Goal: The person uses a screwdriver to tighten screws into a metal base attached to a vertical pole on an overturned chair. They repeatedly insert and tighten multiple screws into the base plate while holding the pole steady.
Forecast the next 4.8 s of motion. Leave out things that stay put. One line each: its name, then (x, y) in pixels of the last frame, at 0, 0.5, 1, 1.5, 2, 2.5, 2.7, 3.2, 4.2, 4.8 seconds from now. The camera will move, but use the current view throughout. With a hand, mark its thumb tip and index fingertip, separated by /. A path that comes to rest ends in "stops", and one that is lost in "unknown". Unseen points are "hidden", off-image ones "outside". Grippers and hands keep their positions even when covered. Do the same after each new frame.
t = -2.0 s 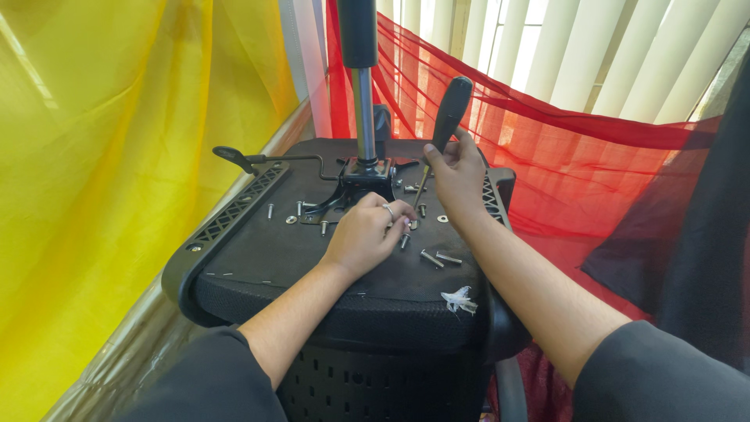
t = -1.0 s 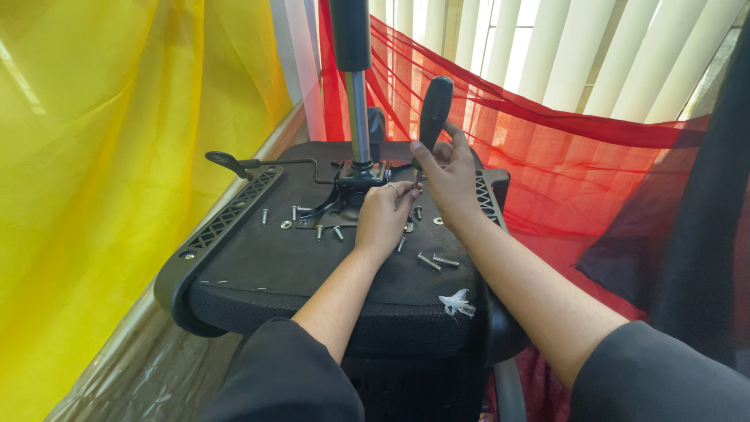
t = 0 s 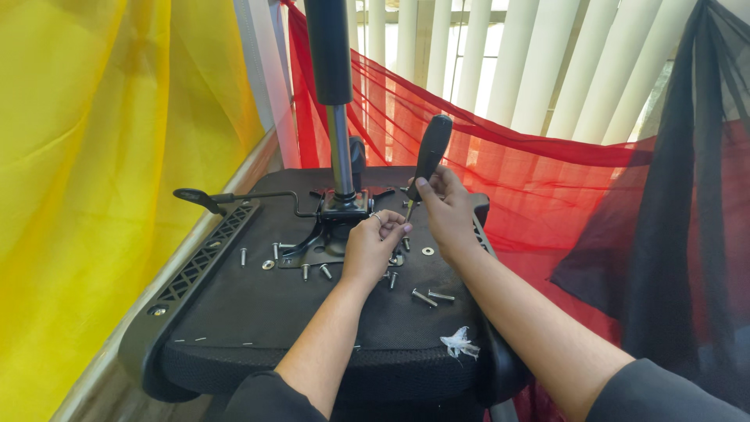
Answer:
right hand: (419, 179)/(422, 165) (414, 184)/(434, 162) (407, 184)/(429, 162) (413, 184)/(422, 178) (413, 184)/(430, 169) (413, 186)/(432, 172) (418, 181)/(426, 163) (413, 184)/(428, 167) (404, 186)/(417, 172) (407, 183)/(422, 165)

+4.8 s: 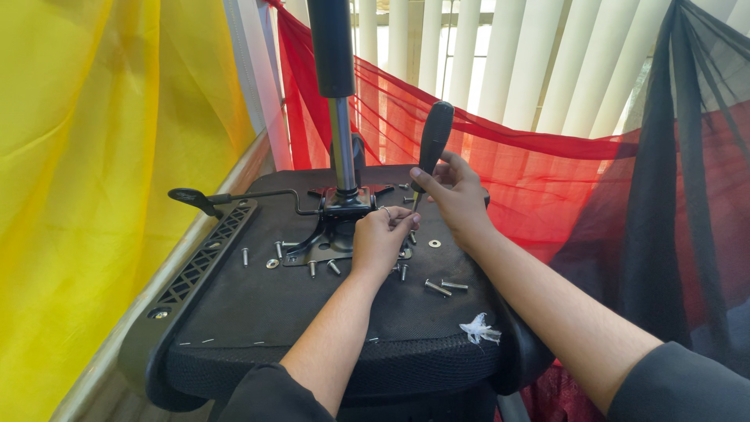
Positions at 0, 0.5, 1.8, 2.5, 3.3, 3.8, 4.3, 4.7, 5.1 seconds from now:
right hand: (415, 173)/(428, 155) (417, 174)/(428, 155) (421, 172)/(432, 153) (421, 172)/(432, 148) (411, 176)/(423, 159) (414, 174)/(433, 152) (419, 175)/(433, 151) (416, 177)/(426, 158) (412, 176)/(422, 171)

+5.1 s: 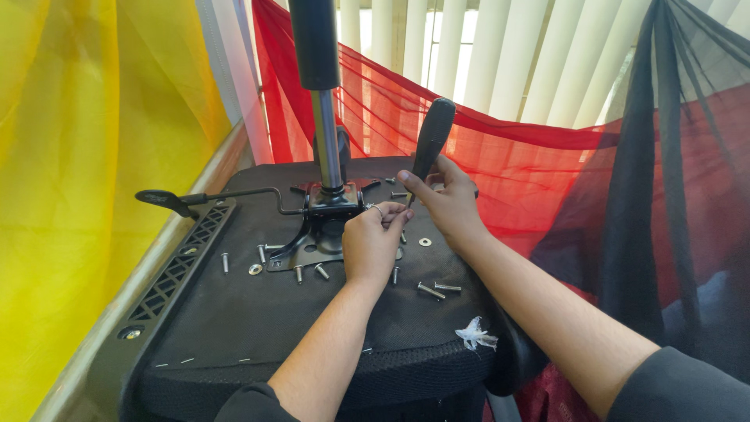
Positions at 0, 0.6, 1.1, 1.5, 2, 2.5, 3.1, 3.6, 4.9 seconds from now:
black-handled screwdriver: (427, 152) (416, 151) (410, 151) (416, 152) (415, 151) (407, 151) (412, 151) (421, 151) (399, 148)
right hand: (404, 178)/(414, 173) (404, 179)/(406, 163) (408, 176)/(408, 156) (397, 184)/(406, 163) (395, 183)/(406, 169) (395, 185)/(407, 165) (395, 181)/(402, 170) (400, 179)/(412, 161) (400, 178)/(401, 160)

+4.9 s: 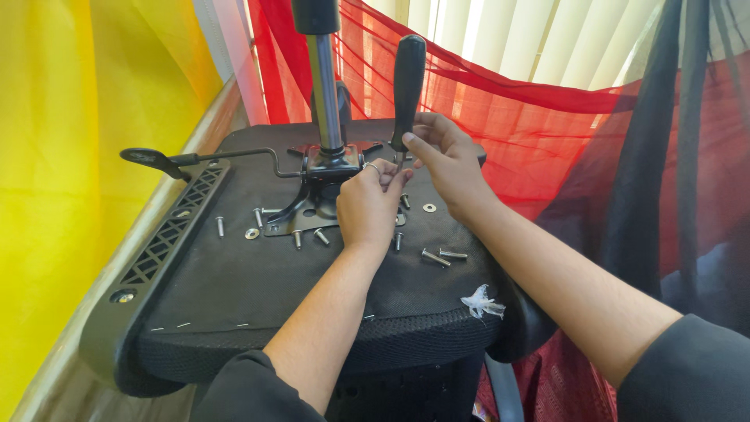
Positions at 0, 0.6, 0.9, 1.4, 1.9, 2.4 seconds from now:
black-handled screwdriver: (405, 104) (413, 110) (421, 110) stops

